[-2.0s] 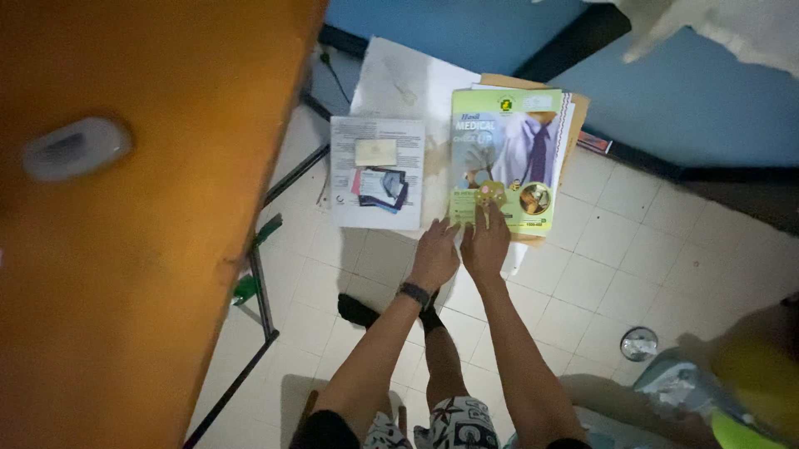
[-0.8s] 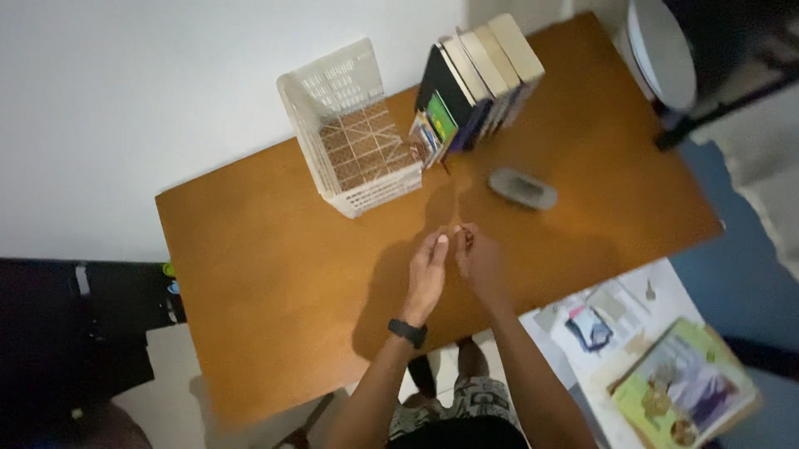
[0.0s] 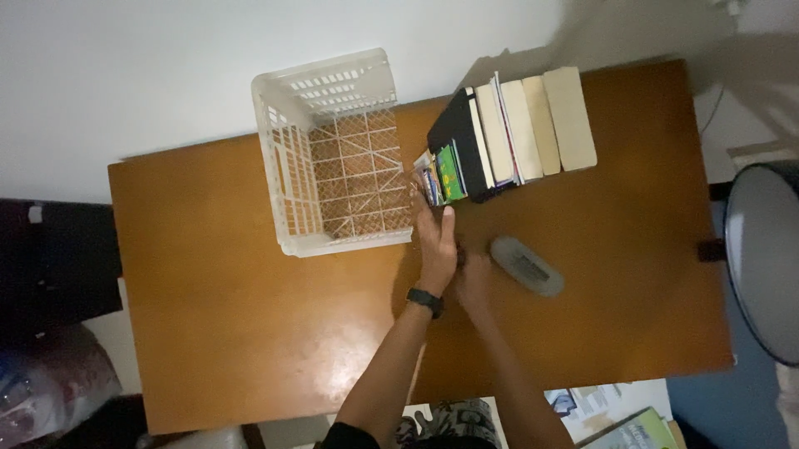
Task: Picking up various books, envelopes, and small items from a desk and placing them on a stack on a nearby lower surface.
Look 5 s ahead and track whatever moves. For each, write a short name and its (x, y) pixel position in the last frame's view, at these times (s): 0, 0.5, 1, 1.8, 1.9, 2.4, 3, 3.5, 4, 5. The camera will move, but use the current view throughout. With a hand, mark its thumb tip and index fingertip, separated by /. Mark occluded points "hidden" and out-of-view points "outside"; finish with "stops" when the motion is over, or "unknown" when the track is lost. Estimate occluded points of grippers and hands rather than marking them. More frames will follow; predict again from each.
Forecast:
yellow sticker: (603, 447) (603, 447) (603, 447) (603, 447) (603, 447) (603, 447) (603, 447) (603, 447) (605, 445) (625, 372)
brown sticker with white lettering: (417, 185) (420, 207) (424, 208) (499, 367) (511, 404) outside outside outside outside (631, 393)
left hand: (446, 209)/(419, 190) (451, 228)/(427, 208) (446, 230)/(429, 207) (491, 383)/(493, 386) (501, 414)/(498, 415) outside outside outside outside (632, 391)/(644, 380)
right hand: (454, 256)/(458, 249) (446, 241)/(447, 242) (446, 225)/(444, 216) (513, 390)/(521, 387) (522, 430)/(530, 426) outside outside outside outside (647, 414)/(659, 411)

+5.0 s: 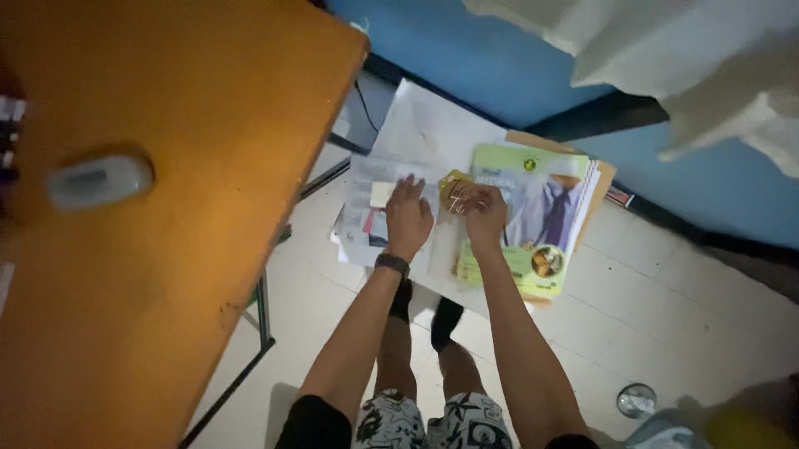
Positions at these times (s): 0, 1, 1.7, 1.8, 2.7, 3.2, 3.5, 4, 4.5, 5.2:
yellow sticker: (453, 186) (420, 137) (391, 141) (393, 140) (420, 135) hidden hidden hidden hidden hidden
brown sticker with white lettering: (459, 198) (424, 145) (398, 152) (401, 151) (423, 143) (409, 151) stops
left hand: (423, 201)/(421, 181) (412, 131)/(406, 114) (385, 139)/(383, 132) (385, 141)/(385, 132) (411, 134)/(411, 126) (389, 218)/(385, 203) (324, 323)/(322, 303) (99, 439)/(108, 415) outside outside
right hand: (470, 202)/(473, 189) (436, 148)/(433, 133) (435, 127)/(432, 122) (439, 125)/(434, 117) (434, 151)/(437, 137) (425, 205)/(424, 195) (367, 296)/(372, 288) (187, 385)/(188, 374) (42, 306)/(43, 297) (78, 230)/(83, 218)

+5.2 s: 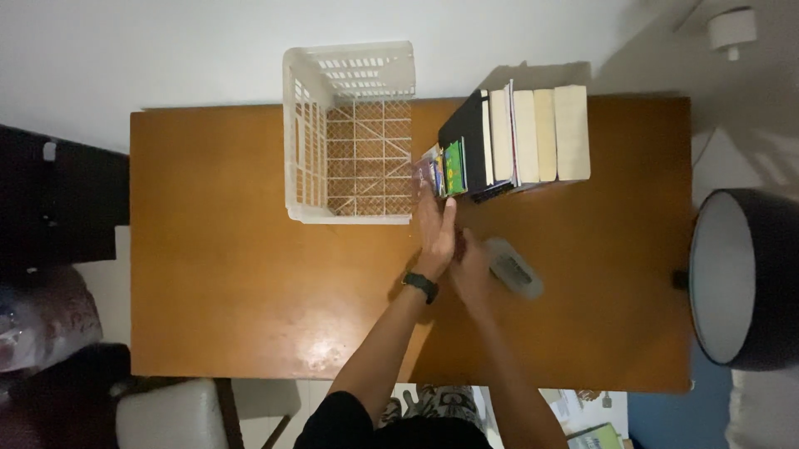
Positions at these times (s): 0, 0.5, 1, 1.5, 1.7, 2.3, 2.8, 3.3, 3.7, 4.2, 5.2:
purple Odoo sticker pack: (424, 175) (423, 194) (439, 228) (453, 322) (472, 393) outside (588, 447) (617, 375) (617, 370) (607, 383) (607, 383)
left hand: (451, 199)/(425, 181) (448, 223)/(427, 196) (436, 254)/(429, 222) (431, 318)/(435, 304) (458, 395)/(466, 388) outside (561, 432)/(567, 419) (581, 399)/(586, 393) (568, 401)/(574, 395) (541, 440)/(546, 430) (393, 322)/(397, 298)
right hand: (451, 244)/(457, 236) (441, 229)/(440, 222) (445, 251)/(451, 248) (463, 346)/(465, 345) (484, 414)/(487, 410) outside outside (620, 386)/(624, 390) (617, 383)/(633, 388) (564, 429)/(568, 420) (417, 336)/(415, 320)

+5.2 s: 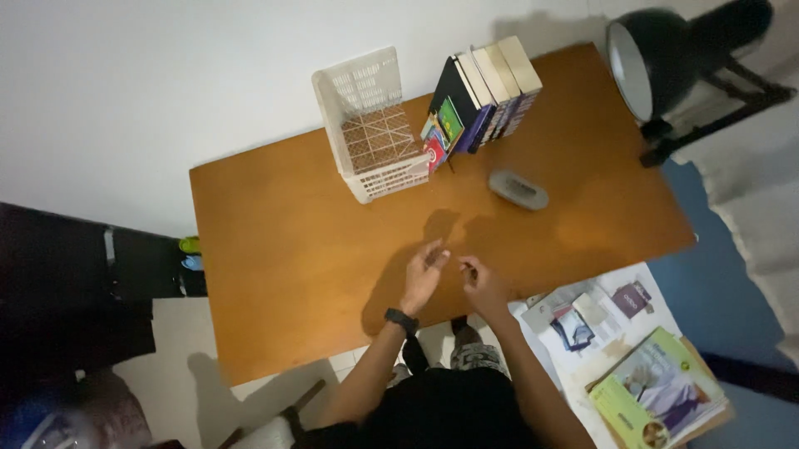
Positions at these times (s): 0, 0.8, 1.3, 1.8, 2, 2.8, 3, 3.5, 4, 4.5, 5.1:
red card with white spiral logo: (433, 153) (440, 168) (443, 176) (446, 179) (448, 176) (455, 171) (460, 173) (522, 261) (612, 336) (635, 299) (639, 294)
left hand: (445, 253)/(440, 240) (458, 166)/(444, 166) (452, 168)/(447, 165) (445, 176)/(447, 173) (446, 171)/(451, 170) (452, 164)/(445, 163) (455, 180)/(444, 176) (523, 255)/(525, 254) (614, 338)/(610, 333) (632, 328)/(632, 323) (637, 307)/(635, 300)
right hand: (465, 274)/(460, 261) (468, 175)/(467, 171) (456, 181)/(462, 176) (454, 177)/(460, 180) (455, 173)/(460, 175) (465, 165)/(467, 165) (471, 170)/(472, 171) (545, 269)/(544, 269) (633, 356)/(634, 352) (657, 313)/(657, 309) (664, 307)/(670, 299)

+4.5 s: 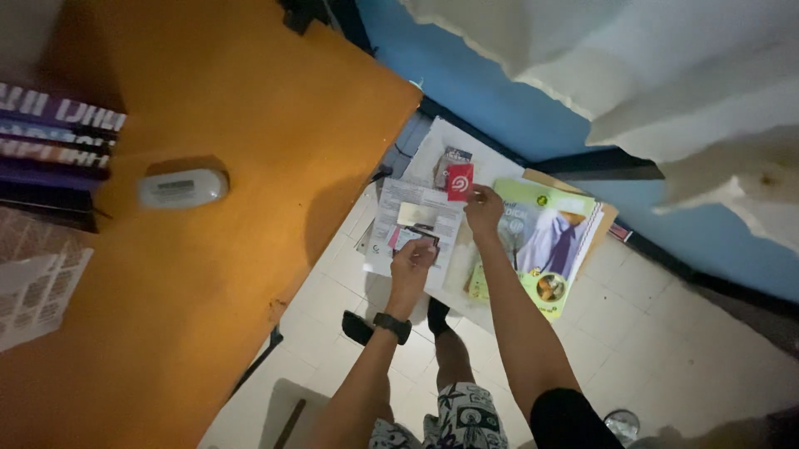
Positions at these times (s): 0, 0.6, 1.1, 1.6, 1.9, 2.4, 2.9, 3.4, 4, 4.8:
gray glasses case: (182, 188) (182, 188) (182, 188) (210, 199) (318, 267) (467, 319) (474, 287) (473, 283) (468, 289) (468, 289)
left hand: (432, 251)/(432, 243) (391, 253)/(390, 242) (158, 217)/(117, 195) (175, 201)/(176, 188) (294, 275)/(284, 254) (452, 333)/(446, 322) (467, 308)/(458, 300) (464, 309)/(453, 298) (377, 406)/(372, 391) (161, 422)/(163, 396)
right hand: (472, 192)/(470, 188) (447, 205)/(450, 191) (241, 220)/(247, 187) (239, 216)/(241, 176) (344, 283)/(358, 248) (473, 322)/(496, 301) (478, 296)/(485, 281) (474, 306)/(487, 288) (414, 394)/(404, 383) (210, 415)/(202, 398)

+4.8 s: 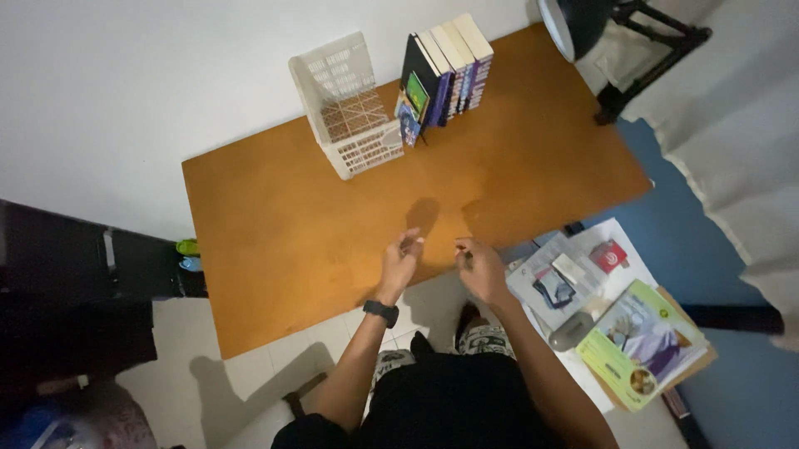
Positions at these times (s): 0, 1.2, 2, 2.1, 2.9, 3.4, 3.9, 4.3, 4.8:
blue illustrated card: (408, 128) (406, 130) (445, 167) (457, 177) (606, 270) (610, 251) stops
left hand: (419, 241)/(418, 231) (419, 119)/(406, 126) (439, 170)/(434, 170) (449, 175)/(444, 169) (581, 275)/(572, 267) (590, 271)/(590, 262) (584, 273)/(581, 265) (532, 260)/(529, 256) (427, 200)/(427, 199)
right hand: (459, 253)/(458, 241) (425, 138)/(424, 134) (457, 159)/(462, 163) (469, 174)/(472, 180) (613, 285)/(614, 283) (616, 262)/(616, 260) (611, 265)/(621, 262) (558, 255)/(559, 250) (446, 215)/(446, 207)

